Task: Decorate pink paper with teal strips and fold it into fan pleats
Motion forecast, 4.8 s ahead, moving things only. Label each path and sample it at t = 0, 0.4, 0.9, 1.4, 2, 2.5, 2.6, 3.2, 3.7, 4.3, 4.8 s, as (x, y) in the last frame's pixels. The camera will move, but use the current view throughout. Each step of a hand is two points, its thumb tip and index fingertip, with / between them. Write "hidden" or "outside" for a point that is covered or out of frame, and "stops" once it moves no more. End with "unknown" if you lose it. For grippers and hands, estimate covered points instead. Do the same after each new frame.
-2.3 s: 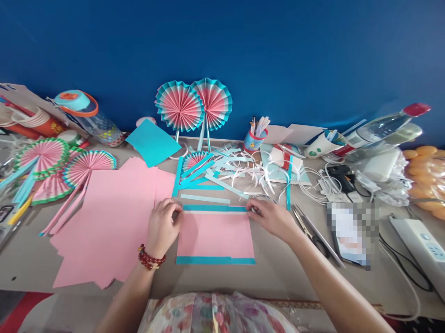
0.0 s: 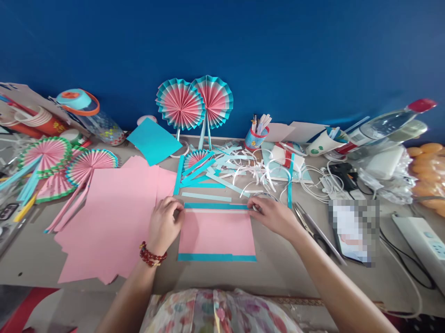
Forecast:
roll of double-sided tape: (261, 199) (261, 199) (260, 200) (261, 200) (260, 199) (261, 200) (261, 198) (263, 202) (266, 204) (270, 207) (285, 225)
white tape strip with peel-off backing: (216, 211) (217, 211) (217, 210) (217, 211) (218, 211) (221, 213) hidden hidden hidden hidden (221, 223)
left hand: (181, 210)/(182, 212) (181, 210)/(182, 212) (181, 210)/(182, 212) (181, 211)/(180, 209) (192, 228)/(197, 210) (214, 239)/(216, 212) (232, 244)/(237, 215) (245, 250)/(249, 215) (245, 243)/(247, 216) (246, 245)/(246, 219) (246, 236)/(247, 224)
right hand: (252, 211)/(252, 210) (252, 211)/(251, 210) (252, 210)/(251, 210) (253, 211)/(252, 210) (253, 211)/(251, 210) (253, 211)/(250, 210) (251, 211)/(250, 210) (254, 213)/(252, 211) (257, 213)/(252, 212) (255, 217)/(253, 218) (274, 234)/(267, 230)

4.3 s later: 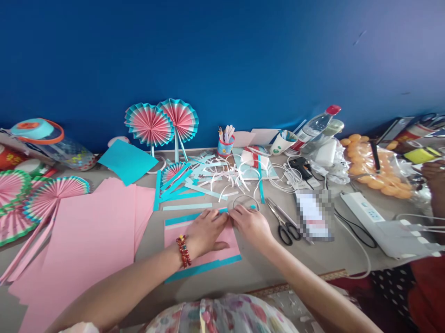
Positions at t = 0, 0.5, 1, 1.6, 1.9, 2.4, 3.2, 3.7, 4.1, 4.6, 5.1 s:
roll of double-sided tape: (245, 205) (257, 219) (245, 229) (252, 256) (246, 241) (249, 236) (253, 237) stops
left hand: (230, 246)/(227, 222) (226, 237)/(227, 226) (226, 239)/(225, 244) (172, 256)/(169, 264) (166, 267)/(163, 275) stops
right hand: (234, 218)/(233, 219) (249, 229)/(243, 227) (237, 247)/(230, 245) (252, 260)/(260, 267) (250, 252)/(251, 257) (251, 250)/(245, 251) (243, 248)/(246, 253) (243, 247)/(245, 251) (242, 248)/(242, 250) stops

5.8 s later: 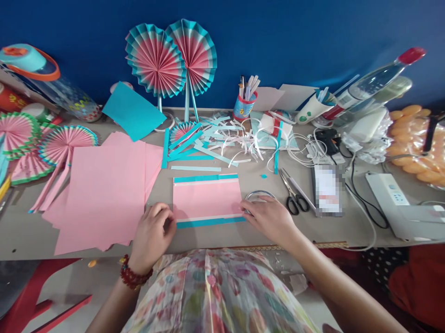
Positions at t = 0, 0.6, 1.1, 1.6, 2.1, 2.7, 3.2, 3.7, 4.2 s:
roll of double-sided tape: (261, 200) (261, 200) (260, 195) (261, 195) (260, 194) (260, 195) (266, 204) (267, 211) (279, 216)
left hand: (173, 219)/(173, 222) (173, 218)/(172, 222) (170, 220)/(169, 221) (172, 219)/(180, 214) (221, 251)/(235, 213) (233, 248)/(244, 217) (235, 251)/(245, 216) (235, 249)/(244, 216) (235, 247)/(245, 217)
right hand: (246, 212)/(245, 210) (247, 213)/(245, 210) (247, 212)/(246, 207) (247, 211)/(245, 207) (246, 213)/(245, 205) (247, 212)/(244, 205) (252, 214)/(251, 212) (255, 217)/(253, 221) (270, 223)/(265, 223)

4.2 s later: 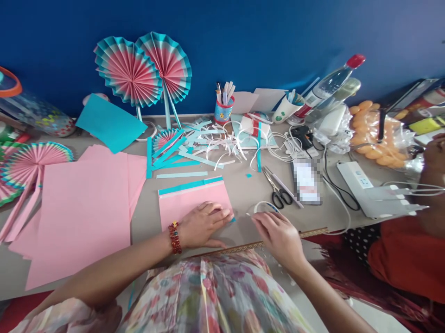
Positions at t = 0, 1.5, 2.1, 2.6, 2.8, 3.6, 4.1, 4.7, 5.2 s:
pink sheet with teal borders: (195, 204) (195, 204) (195, 204) (195, 204) (196, 215) (210, 224) (210, 215) (213, 205) (220, 204)
roll of double-sided tape: (266, 212) (258, 162) stops
white tape strip with peel-off backing: (192, 189) (192, 189) (192, 189) (192, 189) (192, 189) (204, 194) (212, 197) (222, 189) (232, 181)
left hand: (226, 249)/(234, 218) (168, 221)/(169, 198) (171, 227)/(167, 201) (169, 216)/(157, 192) (178, 220)/(169, 196) (180, 206)/(176, 189) (186, 188)/(182, 195) (184, 188)/(183, 195) (186, 193)/(190, 197)
right hand: (257, 220)/(253, 221) (216, 196)/(210, 178) (209, 203)/(206, 183) (205, 199)/(200, 181) (189, 201)/(180, 188) (198, 199)/(195, 193) (198, 185)/(188, 182) (194, 186)/(191, 186) (192, 191)/(191, 193)

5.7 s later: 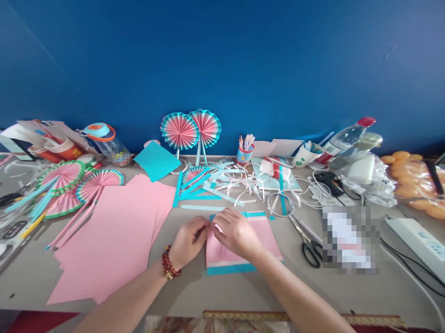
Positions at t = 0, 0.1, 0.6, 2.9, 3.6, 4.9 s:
pink sheet with teal borders: (242, 244) (243, 244) (242, 244) (212, 252) (220, 252) (222, 234)
white tape strip with peel-off backing: (257, 218) (255, 217) (251, 214) (333, 201) hidden hidden
left hand: (209, 226)/(211, 232) (209, 226)/(211, 233) (208, 226)/(210, 234) (180, 232)/(179, 239) (187, 235)/(187, 240) (193, 262)/(187, 273)
right hand: (214, 224)/(214, 227) (214, 224)/(214, 227) (214, 226)/(215, 230) (360, 201)/(356, 198) (215, 226)/(205, 209) (224, 203)/(219, 200)

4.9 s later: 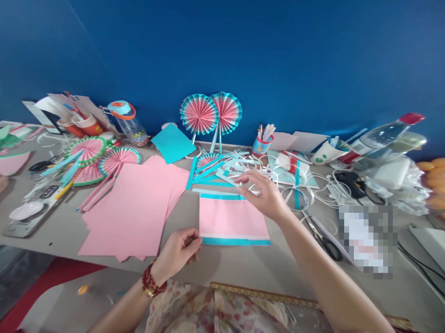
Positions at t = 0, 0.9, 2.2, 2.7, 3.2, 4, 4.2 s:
pink sheet with teal borders: (232, 218) (228, 218) (224, 230) (228, 232) stops
white tape strip with peel-off backing: (234, 236) (254, 232) (306, 203) (303, 211) hidden hidden hidden
pale blue paper strip: (216, 191) (216, 191) (216, 191) (220, 195) (219, 193) (238, 200) (240, 201)
left hand: (204, 239)/(198, 248) (202, 244)/(203, 254) (188, 250)/(184, 266) (203, 195)/(209, 192) (204, 193)/(204, 195) (216, 203)/(221, 204) (218, 204)/(223, 205)
right hand: (239, 188)/(234, 185) (208, 240)/(209, 244) (341, 197)/(338, 198) (308, 176)/(301, 172) (275, 195)/(266, 193) (255, 201)/(251, 196) (258, 202)/(259, 200)

